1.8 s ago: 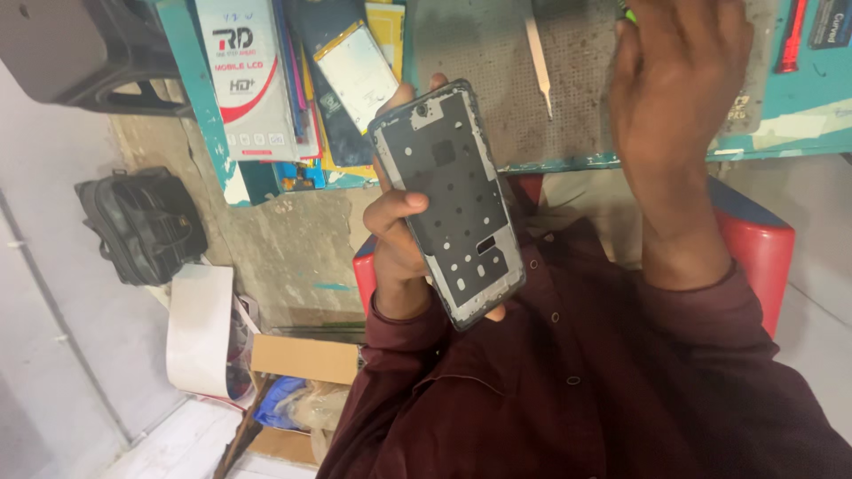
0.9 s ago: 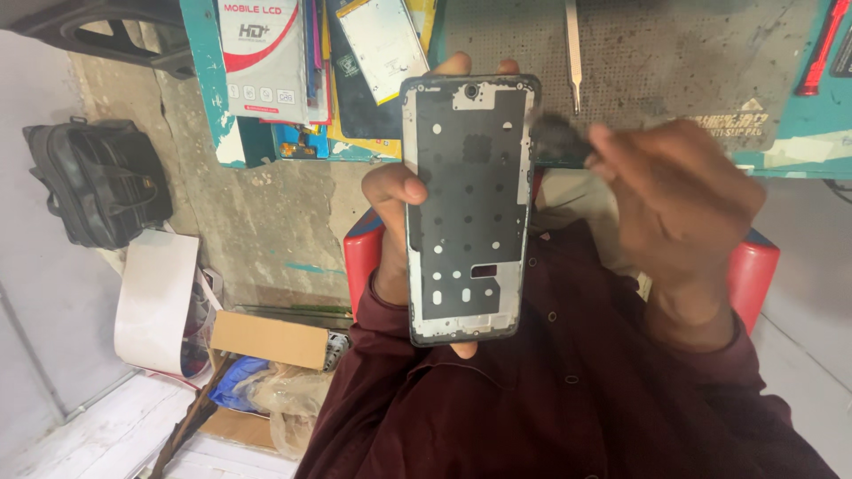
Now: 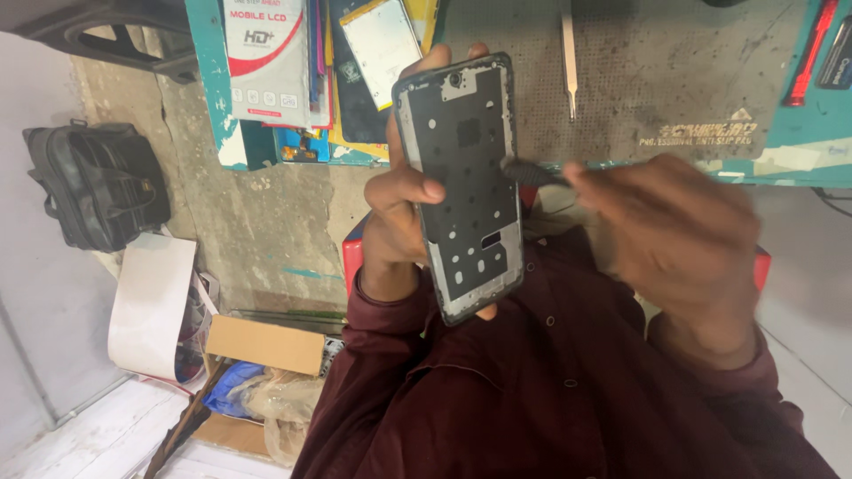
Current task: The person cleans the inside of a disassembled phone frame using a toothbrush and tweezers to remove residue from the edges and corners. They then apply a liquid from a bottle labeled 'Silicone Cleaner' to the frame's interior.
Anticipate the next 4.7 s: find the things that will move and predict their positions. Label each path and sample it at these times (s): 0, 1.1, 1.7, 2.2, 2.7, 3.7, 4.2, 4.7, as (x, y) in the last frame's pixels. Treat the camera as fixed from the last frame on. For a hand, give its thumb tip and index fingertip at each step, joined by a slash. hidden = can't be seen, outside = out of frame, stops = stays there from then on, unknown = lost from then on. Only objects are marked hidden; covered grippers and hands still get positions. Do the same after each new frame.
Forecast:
black disassembled phone frame: (462, 190) (464, 204) (469, 207) (475, 229) (484, 250) (468, 254) (462, 242) (469, 239)
green and black toothbrush: (606, 184) (602, 242) (601, 257) (613, 276) (622, 260) (644, 219) (571, 261) (630, 145)
left hand: (494, 300)/(441, 179) (415, 207)/(432, 77) (425, 218)/(445, 94) (495, 282)/(436, 238) (490, 356)/(451, 279) (409, 259)/(452, 129) (405, 232)/(450, 107) (437, 246)/(409, 128)
right hand: (607, 198)/(586, 180) (535, 246)/(553, 189) (530, 245)/(544, 202) (542, 276)/(557, 227) (589, 290)/(592, 175) (615, 220)/(612, 218) (541, 271)/(527, 265) (603, 139)/(589, 139)

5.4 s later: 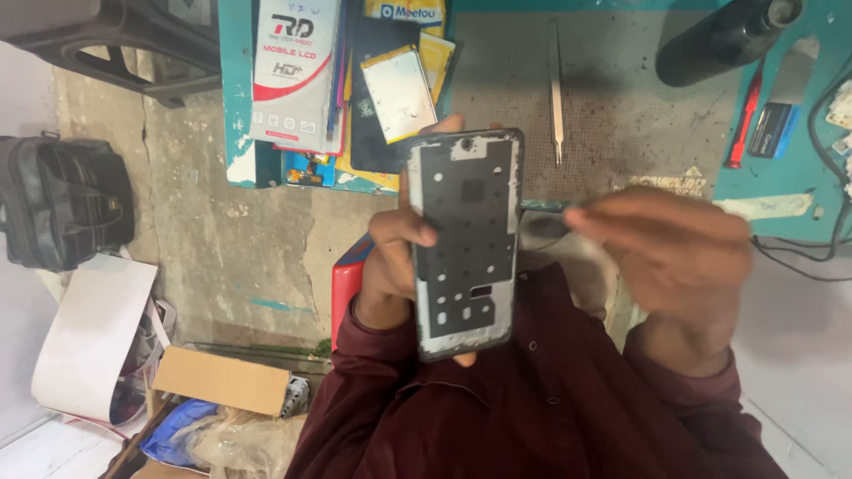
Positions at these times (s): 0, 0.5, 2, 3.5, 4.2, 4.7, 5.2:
black disassembled phone frame: (465, 243) (476, 252) (486, 254) (469, 155) (464, 160) (461, 155) (467, 162)
green and black toothbrush: (612, 226) (607, 147) (711, 104) stops
metal tweezers: (555, 93) (555, 93) (555, 93) (604, 109) (627, 127) (596, 136) (569, 135)
left hand: (421, 284)/(422, 157) (477, 353)/(443, 235) (481, 319)/(484, 211) (495, 217)/(451, 145) (490, 211)/(442, 155) (488, 208)/(442, 166) (489, 218)/(457, 183)
right hand: (589, 223)/(580, 216) (552, 147)/(552, 141) (564, 225)/(557, 196) (575, 133)/(611, 114) (561, 148)/(610, 109) (539, 163)/(556, 144) (526, 158)/(552, 138)

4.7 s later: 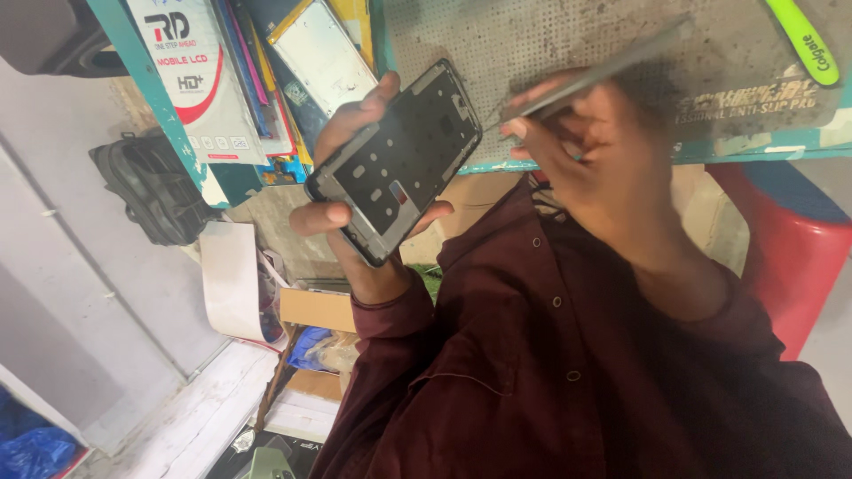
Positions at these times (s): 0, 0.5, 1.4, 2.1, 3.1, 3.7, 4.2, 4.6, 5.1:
black disassembled phone frame: (395, 161) (407, 165) (412, 162) (414, 159) (397, 139) stops
metal tweezers: (592, 75) (560, 72) (572, 69) (572, 71) (578, 77) stops
left hand: (452, 208)/(363, 195) (460, 215)/(384, 212) (431, 225)/(390, 124) (470, 207)/(410, 152) (456, 187)/(383, 93) (458, 184)/(376, 71) (457, 183)/(379, 97) (458, 189)/(383, 72) (459, 182)/(382, 104)
right hand: (521, 124)/(541, 92) (511, 111)/(540, 77) (515, 110)/(535, 81) (522, 99)/(542, 74) (517, 102)/(536, 83) (521, 93)/(544, 78) (522, 99)/(543, 77) (530, 98)/(548, 77) (531, 93)/(551, 78)

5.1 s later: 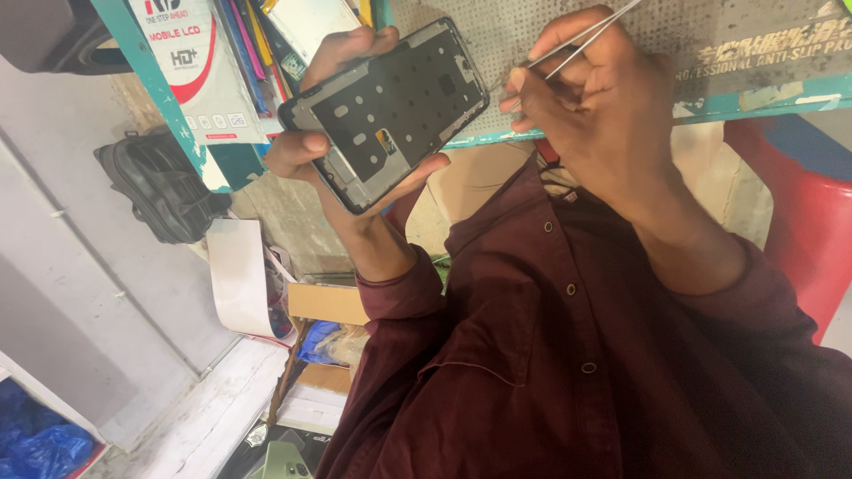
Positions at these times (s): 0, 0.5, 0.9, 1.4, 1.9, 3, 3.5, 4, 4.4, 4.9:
black disassembled phone frame: (385, 116) (386, 117) (362, 156) (335, 280) (350, 270) (383, 307) (361, 320) (360, 319) (316, 372) (334, 354)
metal tweezers: (570, 47) (571, 47) (603, 37) outside stops
left hand: (451, 166)/(367, 85) (450, 164)/(350, 119) (414, 236)/(275, 214) (315, 351)/(281, 283) (326, 368)/(283, 329) (343, 402)/(303, 356) (332, 429)/(275, 380) (293, 421)/(260, 376) (282, 456)/(184, 471) (284, 433)/(267, 396)
right hand: (521, 72)/(541, 55) (529, 77)/(547, 58) (555, 77)/(580, 16) (527, 73)/(545, 22) (539, 245)/(546, 218) (543, 208)/(569, 199) (554, 245)/(571, 222) (544, 248)/(568, 251) (508, 265)/(502, 273) (498, 340)/(515, 304)

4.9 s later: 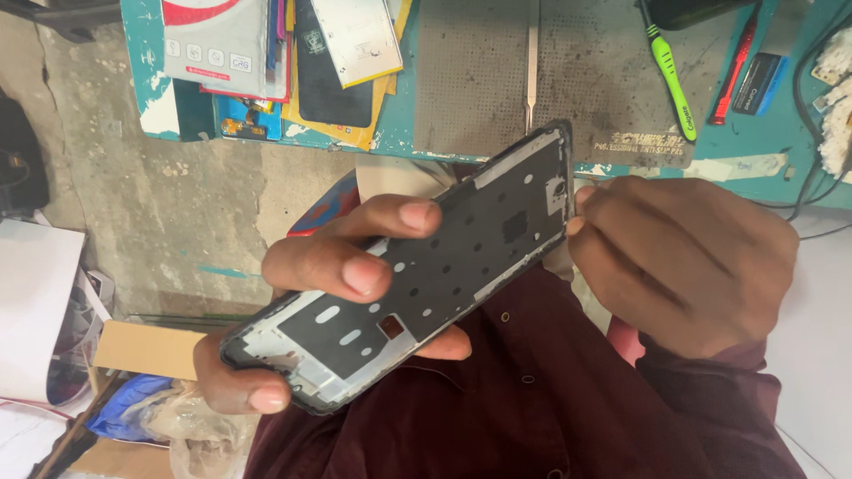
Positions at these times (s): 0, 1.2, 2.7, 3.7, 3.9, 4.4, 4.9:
black disassembled phone frame: (413, 270) (386, 266) (391, 259) (430, 253) (421, 236) (389, 250) (411, 171)
left hand: (284, 391)/(361, 290) (220, 386)/(278, 278) (232, 386)/(294, 284) (357, 379)/(391, 291) (333, 400)/(359, 300) (238, 398)/(285, 280) (356, 266)/(344, 173)
right hand: (558, 271)/(592, 229) (582, 221)/(587, 207) (604, 208)/(588, 196) (572, 176)/(580, 171) (587, 191)/(584, 190) (572, 188)/(591, 179) (535, 95)/(565, 72)

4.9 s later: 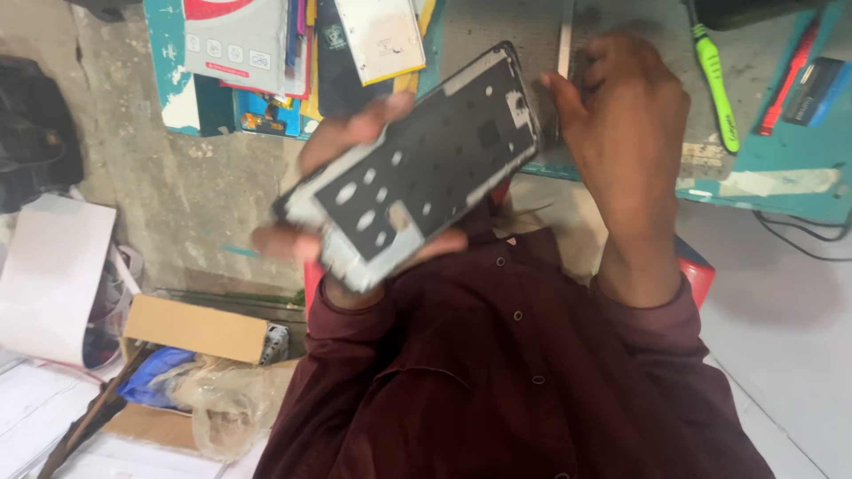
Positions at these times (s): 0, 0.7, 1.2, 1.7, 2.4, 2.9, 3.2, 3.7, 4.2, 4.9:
black disassembled phone frame: (413, 166) (443, 95) (431, 99) (424, 110) (430, 103) (439, 92) (434, 96) (421, 95) (422, 94) (435, 93)
metal tweezers: (566, 47) (661, 138) (591, 140) (594, 135) (593, 138) (569, 155) (558, 160) (552, 150) (560, 162) (592, 202)
left hand: (356, 261)/(342, 170) (484, 150)/(433, 38) (381, 128)/(429, 35) (353, 134)/(414, 40) (358, 122)/(430, 29) (366, 118)/(441, 22) (368, 118)/(435, 27) (465, 172)/(410, 37) (463, 174)/(409, 23) (477, 162)/(421, 52)
right hand: (556, 80)/(591, 55) (587, 156)/(605, 140) (542, 189)/(556, 161) (549, 175)/(554, 159) (546, 177)/(551, 157) (530, 197)/(535, 175) (522, 201)/(528, 183) (523, 196)/(524, 177) (527, 201)/(531, 181) (554, 223)/(560, 203)

